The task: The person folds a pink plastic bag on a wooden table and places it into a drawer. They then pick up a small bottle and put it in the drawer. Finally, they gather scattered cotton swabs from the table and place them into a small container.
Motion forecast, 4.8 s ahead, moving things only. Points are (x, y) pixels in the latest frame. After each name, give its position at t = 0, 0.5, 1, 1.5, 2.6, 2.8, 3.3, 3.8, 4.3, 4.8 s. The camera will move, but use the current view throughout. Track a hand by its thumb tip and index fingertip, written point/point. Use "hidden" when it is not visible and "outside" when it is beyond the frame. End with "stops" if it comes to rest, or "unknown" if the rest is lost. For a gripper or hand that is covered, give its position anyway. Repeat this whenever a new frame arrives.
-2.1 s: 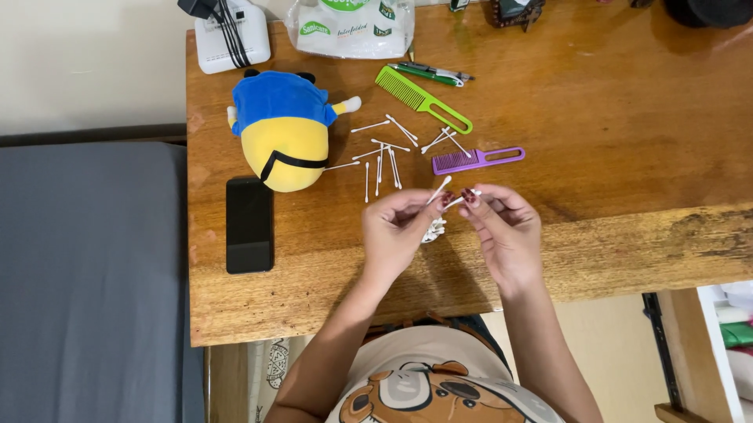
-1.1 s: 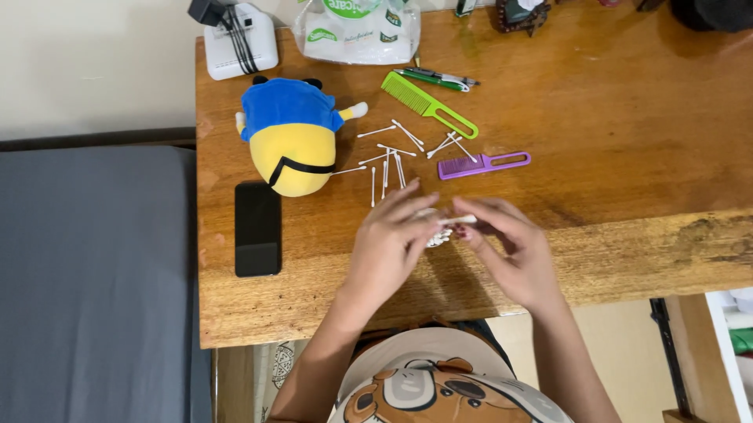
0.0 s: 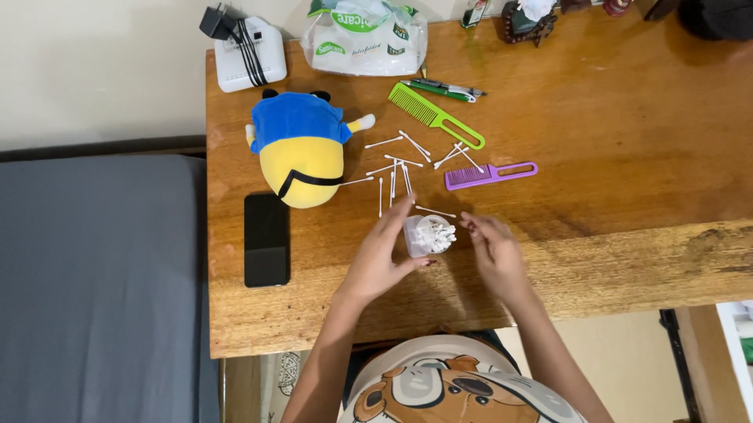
small clear cotton swab container: (432, 235) (429, 239) (443, 228) (445, 237) (445, 237) (445, 237) (442, 232) (429, 232) (418, 241) (412, 233)
white cotton swab: (435, 211) (446, 202) (456, 227) hidden hidden hidden hidden hidden hidden hidden
small bunch of white cotton swabs: (456, 154) (456, 154) (456, 154) (470, 157) (472, 167) (476, 187) (447, 218) (431, 222) hidden hidden
left hand: (428, 261)/(411, 193) (416, 267)/(414, 203) (431, 256)/(421, 197) (425, 275)/(407, 194) (432, 286)/(412, 205) (431, 275)/(411, 202) (434, 256)/(425, 204) (421, 261)/(412, 206) (409, 270)/(405, 210) (387, 197)/(385, 171)
right hand: (470, 236)/(463, 214) (462, 211)/(466, 202) (463, 232)/(460, 222) (485, 167)/(485, 155) (477, 173)/(471, 164) (484, 188)/(478, 180) (455, 226)/(449, 214) (444, 218)/(436, 209) (417, 161)/(413, 136) (426, 170)/(417, 158)

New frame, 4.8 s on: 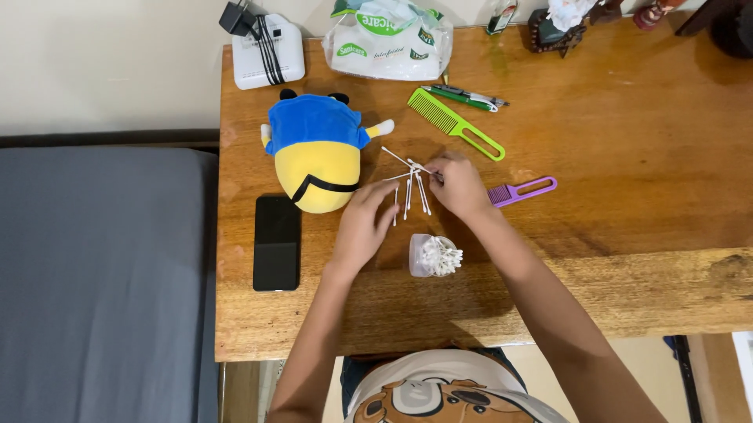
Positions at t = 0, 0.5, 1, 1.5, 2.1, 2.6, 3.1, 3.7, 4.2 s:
pair of white cotton swabs: (425, 169) (450, 180) (459, 235) (441, 232) (441, 239) hidden hidden hidden hidden
white cotton swab: (397, 156) (400, 152) (403, 148) (407, 179) (415, 200) (454, 246) (433, 246) hidden hidden
white cotton swab: (385, 197) (385, 197) (385, 197) (385, 197) (385, 197) (385, 197) (375, 193) (367, 191) (339, 206)
small bunch of white cotton swabs: (414, 190) (414, 190) (414, 190) (414, 190) (414, 190) (414, 190) (414, 190) (414, 190) (389, 184)
left hand: (399, 209)/(397, 182) (386, 162)/(390, 154) (381, 163)/(389, 147) (395, 193)/(408, 174) (406, 216)/(415, 193) (445, 256)/(453, 242) (378, 209)/(373, 175) (375, 207)/(362, 174) (375, 209)/(372, 183)
right hand: (436, 180)/(427, 168) (458, 192)/(454, 181) (475, 243)/(464, 229) (464, 240)/(456, 236) (452, 239)/(443, 231) (471, 240)/(469, 229) (441, 251)/(439, 244) (412, 179)/(410, 164) (426, 192)/(395, 177)

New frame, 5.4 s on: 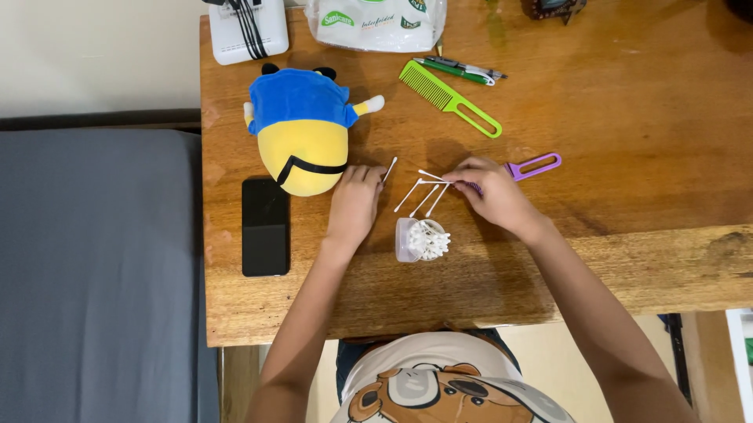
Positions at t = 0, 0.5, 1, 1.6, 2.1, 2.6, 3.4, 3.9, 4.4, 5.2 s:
white cotton swab: (389, 170) (416, 183) (413, 179) (417, 180) (426, 199) hidden hidden hidden hidden hidden
small bunch of white cotton swabs: (438, 180) (435, 189) (435, 186) (448, 176) (430, 206) (425, 203) (464, 208) (444, 231) (442, 234) hidden
left hand: (378, 185)/(382, 171) (406, 173)/(405, 156) (407, 189)/(405, 169) (402, 196)/(403, 178) (412, 202)/(417, 172) (398, 193)/(396, 161) (387, 202)/(392, 176) (413, 236)/(422, 211) (414, 237)/(421, 207) (407, 231)/(417, 202)
right hand: (457, 189)/(444, 177) (454, 195)/(438, 184) (458, 193)/(442, 183) (467, 187)/(454, 176) (445, 210)/(433, 200) (449, 200)/(432, 195) (475, 219)/(466, 212) (471, 235)/(461, 228) (449, 233)/(444, 225) (467, 224)/(464, 193)

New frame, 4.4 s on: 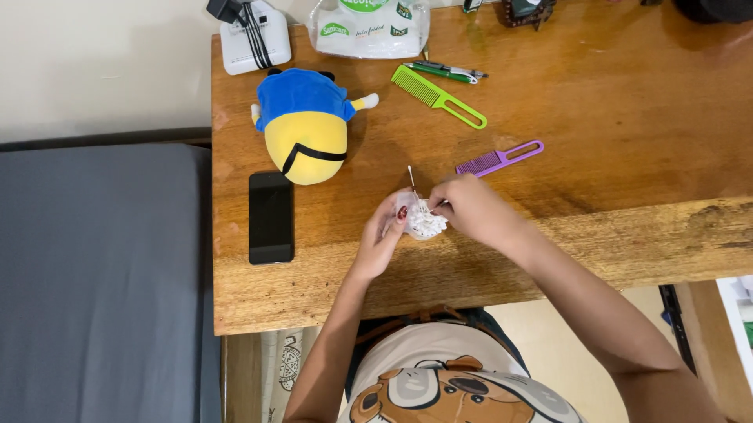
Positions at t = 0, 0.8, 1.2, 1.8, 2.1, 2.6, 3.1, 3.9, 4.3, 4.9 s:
small clear cotton swab container: (422, 219) (426, 217) (414, 211) (419, 218) (414, 217) (413, 217) (416, 221) (386, 227) (389, 219) (422, 227)
white cotton swab: (412, 179) (412, 179) (412, 179) (412, 179) (412, 179) (412, 179) (412, 179) (411, 182) (434, 196) (459, 207)
left hand: (404, 215)/(411, 191) (398, 210)/(408, 188) (405, 210)/(416, 192) (405, 212)/(412, 190) (405, 213)/(413, 190) (405, 212)/(411, 190) (396, 214)/(406, 193) (360, 221)/(370, 198) (361, 212)/(373, 190) (401, 217)/(418, 204)
right hand: (436, 212)/(432, 206) (452, 201)/(449, 174) (418, 227)/(420, 184) (426, 245)/(423, 200) (416, 256)/(417, 208) (416, 259)/(414, 218) (424, 253)/(424, 202) (424, 196)/(426, 192) (446, 212)/(447, 206) (472, 222)/(474, 214)

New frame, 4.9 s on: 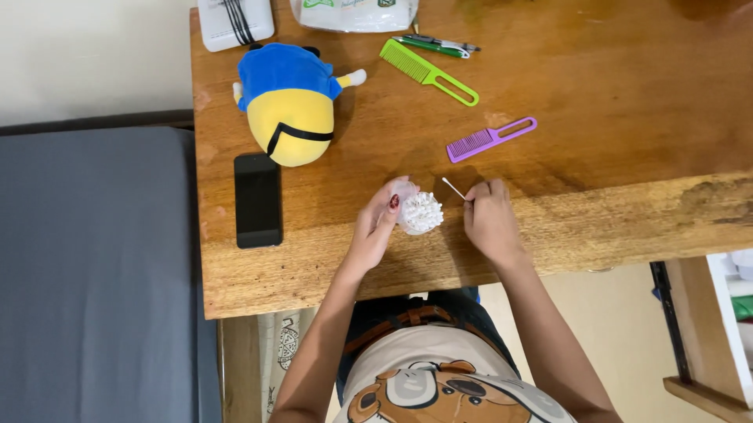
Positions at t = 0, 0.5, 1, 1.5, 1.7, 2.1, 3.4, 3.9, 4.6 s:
small clear cotton swab container: (418, 211) (430, 212) (433, 204) (432, 203) (434, 204) (443, 209) (444, 211) (435, 211) (451, 209)
white cotton swab: (455, 189) (478, 213) (465, 268) (455, 262) (464, 247) (460, 206) hidden hidden hidden
left hand: (395, 202)/(413, 188) (407, 200)/(424, 184) (402, 192)/(418, 171) (397, 185)/(419, 168) (401, 188)/(422, 170) (420, 203)/(435, 182) (429, 207)/(438, 188) (426, 210)/(436, 187) (439, 214)/(444, 184)
right hand: (470, 204)/(471, 196) (494, 214)/(492, 205) (460, 263)/(469, 232) (458, 271)/(467, 261) (466, 254)/(474, 250) (465, 212)/(465, 203) (481, 223)/(452, 192) (433, 238)/(445, 189) (473, 227)/(489, 211)

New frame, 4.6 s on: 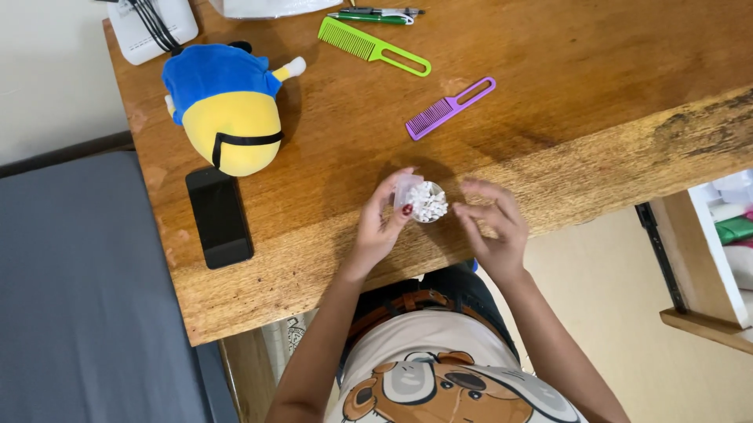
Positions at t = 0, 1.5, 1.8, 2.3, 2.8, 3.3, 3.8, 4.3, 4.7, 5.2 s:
left hand: (414, 209)/(413, 176) (451, 225)/(432, 173) (431, 216)/(419, 163) (427, 210)/(393, 154) (442, 223)/(413, 166) (437, 214)/(382, 165) (435, 215)/(396, 172) (438, 214)/(409, 173) (433, 214)/(407, 168) (431, 215)/(413, 169)
right hand: (450, 215)/(463, 197) (465, 200)/(455, 193) (460, 212)/(451, 192) (447, 221)/(441, 181) (449, 195)/(443, 187) (448, 198)/(444, 181) (447, 196)/(438, 187) (447, 198)/(440, 188) (442, 197)/(434, 185) (447, 189)/(426, 180)

